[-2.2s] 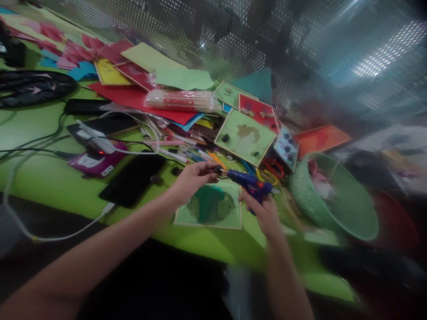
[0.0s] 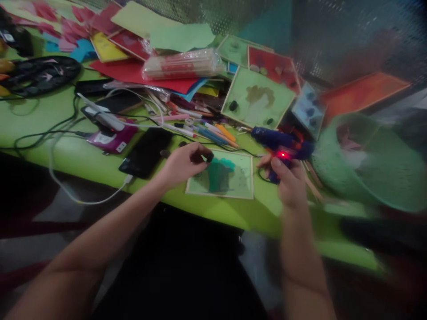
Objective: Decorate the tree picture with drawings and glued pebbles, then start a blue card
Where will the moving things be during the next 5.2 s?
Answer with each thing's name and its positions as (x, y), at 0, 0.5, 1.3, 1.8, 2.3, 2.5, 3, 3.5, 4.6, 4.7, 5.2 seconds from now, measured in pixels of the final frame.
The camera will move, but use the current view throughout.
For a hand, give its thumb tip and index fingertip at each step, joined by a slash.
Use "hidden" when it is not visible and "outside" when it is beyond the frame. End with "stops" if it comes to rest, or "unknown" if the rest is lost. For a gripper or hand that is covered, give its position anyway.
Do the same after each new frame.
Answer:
blue hot glue gun: (282, 144) (283, 147) (293, 147) (294, 150) (300, 147) (307, 146) (303, 148) (299, 146) (289, 151) (289, 150) (284, 150)
dark pebble with a pale side: hidden hidden (188, 148) (188, 148) (188, 148) (188, 148) hidden hidden (217, 125) stops
left hand: (208, 166)/(209, 156) (202, 166)/(207, 161) (202, 173)/(210, 165) (200, 172)/(209, 166) (204, 174)/(209, 170) (195, 169)/(200, 166) (182, 151)/(194, 148) (187, 136)/(194, 134) (219, 124)/(220, 118) (218, 124)/(220, 119) (217, 121)/(221, 119)
right hand: (273, 158)/(263, 165) (273, 160)/(264, 164) (284, 158)/(272, 163) (286, 161)/(274, 163) (291, 161)/(280, 163) (297, 161)/(283, 162) (294, 160)/(281, 163) (293, 158)/(278, 160) (281, 161)/(270, 164) stops

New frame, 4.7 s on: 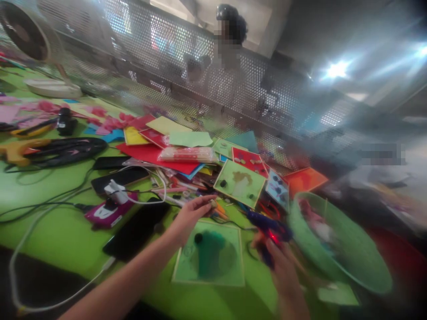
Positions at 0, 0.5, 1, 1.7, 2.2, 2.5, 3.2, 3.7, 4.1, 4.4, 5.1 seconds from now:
blue hot glue gun: (270, 228) (267, 228) (267, 228) (266, 229) (261, 228) (256, 229) (253, 231) stops
dark pebble with a pale side: (213, 203) (214, 203) (213, 202) (215, 204) (219, 206) (222, 211) stops
left hand: (216, 205)/(216, 197) (216, 203)/(216, 198) (215, 204)/(215, 198) (217, 206)/(216, 199) (220, 212)/(217, 203) (224, 217)/(218, 207) stops
right hand: (267, 241)/(259, 241) (265, 240)/(258, 240) (264, 240)/(257, 241) (264, 241)/(255, 242) (257, 242)/(250, 246) (252, 243)/(247, 246) (248, 243)/(244, 248) stops

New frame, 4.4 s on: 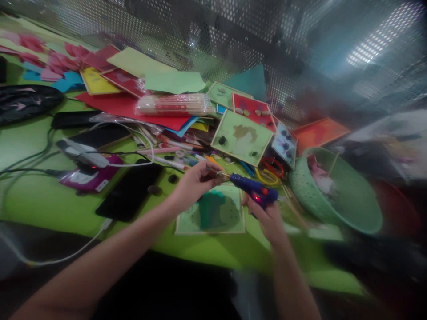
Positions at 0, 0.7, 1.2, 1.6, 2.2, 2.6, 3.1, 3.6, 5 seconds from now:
blue hot glue gun: (255, 189) (255, 190) (253, 190) (253, 191) (257, 188) (254, 191) (282, 185) (290, 188) (291, 187)
dark pebble with a pale side: (220, 174) (219, 174) (220, 174) (222, 175) (222, 176) (220, 172) (219, 172) (209, 193) (209, 195)
left hand: (225, 181)/(219, 172) (224, 179)/(218, 170) (221, 171)/(217, 170) (222, 173)/(223, 169) (221, 173)/(223, 171) (219, 172)/(220, 168) (218, 173)/(218, 167) (210, 197)/(212, 190) (208, 203)/(210, 195)
right hand: (246, 200)/(245, 202) (246, 201)/(245, 202) (246, 202)/(244, 204) (246, 201)/(244, 204) (249, 200)/(246, 203) (247, 202)/(245, 202) (282, 198)/(269, 205) (292, 202)/(274, 207) (293, 202)/(275, 207)

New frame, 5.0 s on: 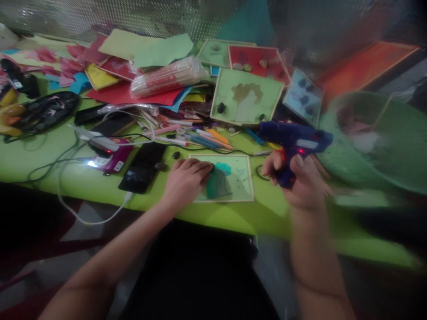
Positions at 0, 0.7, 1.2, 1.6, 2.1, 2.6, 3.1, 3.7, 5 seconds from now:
blue hot glue gun: (295, 140) (293, 141) (294, 141) (286, 141) (283, 141) (267, 147) (262, 150) (257, 148) (266, 150)
grey-brown pebble: (161, 166) hidden hidden (188, 148) (218, 135) (216, 140) stops
left hand: (211, 174)/(213, 167) (180, 163)/(186, 156) (162, 167)/(168, 168) (183, 144)/(192, 143) (216, 135)/(220, 128) (216, 143)/(216, 137) stops
right hand: (296, 156)/(277, 168) (295, 157)/(280, 168) (293, 156)/(280, 166) (292, 157)/(277, 168) (278, 156)/(266, 160) (262, 162)/(254, 169) (254, 164)/(250, 171) (252, 161)/(251, 170) (257, 164)/(254, 164)

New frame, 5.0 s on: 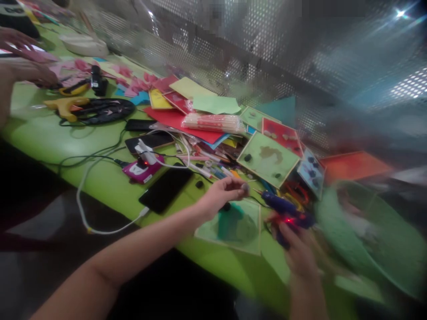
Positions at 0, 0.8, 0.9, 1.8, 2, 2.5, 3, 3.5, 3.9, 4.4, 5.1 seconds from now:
right hand: (278, 221)/(273, 218) (272, 220)/(266, 221) (272, 220)/(267, 222) (270, 220)/(265, 221) (271, 220)/(266, 221) (271, 219)/(267, 221) (270, 219)/(267, 221) (269, 221)/(266, 223) (270, 219)/(267, 225) (273, 219)/(269, 222) (283, 222)/(276, 224)

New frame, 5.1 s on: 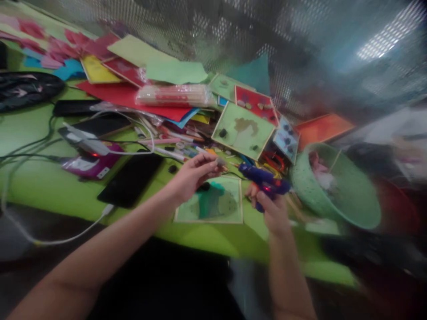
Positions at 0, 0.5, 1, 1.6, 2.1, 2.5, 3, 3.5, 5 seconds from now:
blue hot glue gun: (264, 179) (281, 180) (283, 180) (283, 181) (282, 181) (283, 182) (282, 181) (279, 181) (277, 174)
grey-brown pebble: (221, 162) (220, 184) hidden hidden hidden hidden (216, 188) (216, 188) hidden
small oval black pebble: (173, 169) (173, 169) (173, 169) (173, 169) (173, 169) (173, 169) (193, 162) (216, 155) (242, 185)
left hand: (220, 164)/(216, 161) (217, 187)/(219, 185) (217, 188)/(215, 188) (218, 188)/(219, 184) (214, 194)/(219, 189) (215, 193)/(221, 184) (171, 172)/(177, 171) (217, 156)/(218, 148) (244, 190)/(240, 185)
right hand: (258, 191)/(252, 195) (277, 191)/(265, 194) (278, 193)/(267, 199) (276, 193)/(266, 195) (275, 192)/(266, 197) (275, 193)/(265, 195) (275, 194)/(265, 196) (274, 193)/(263, 195) (250, 183)/(255, 184)

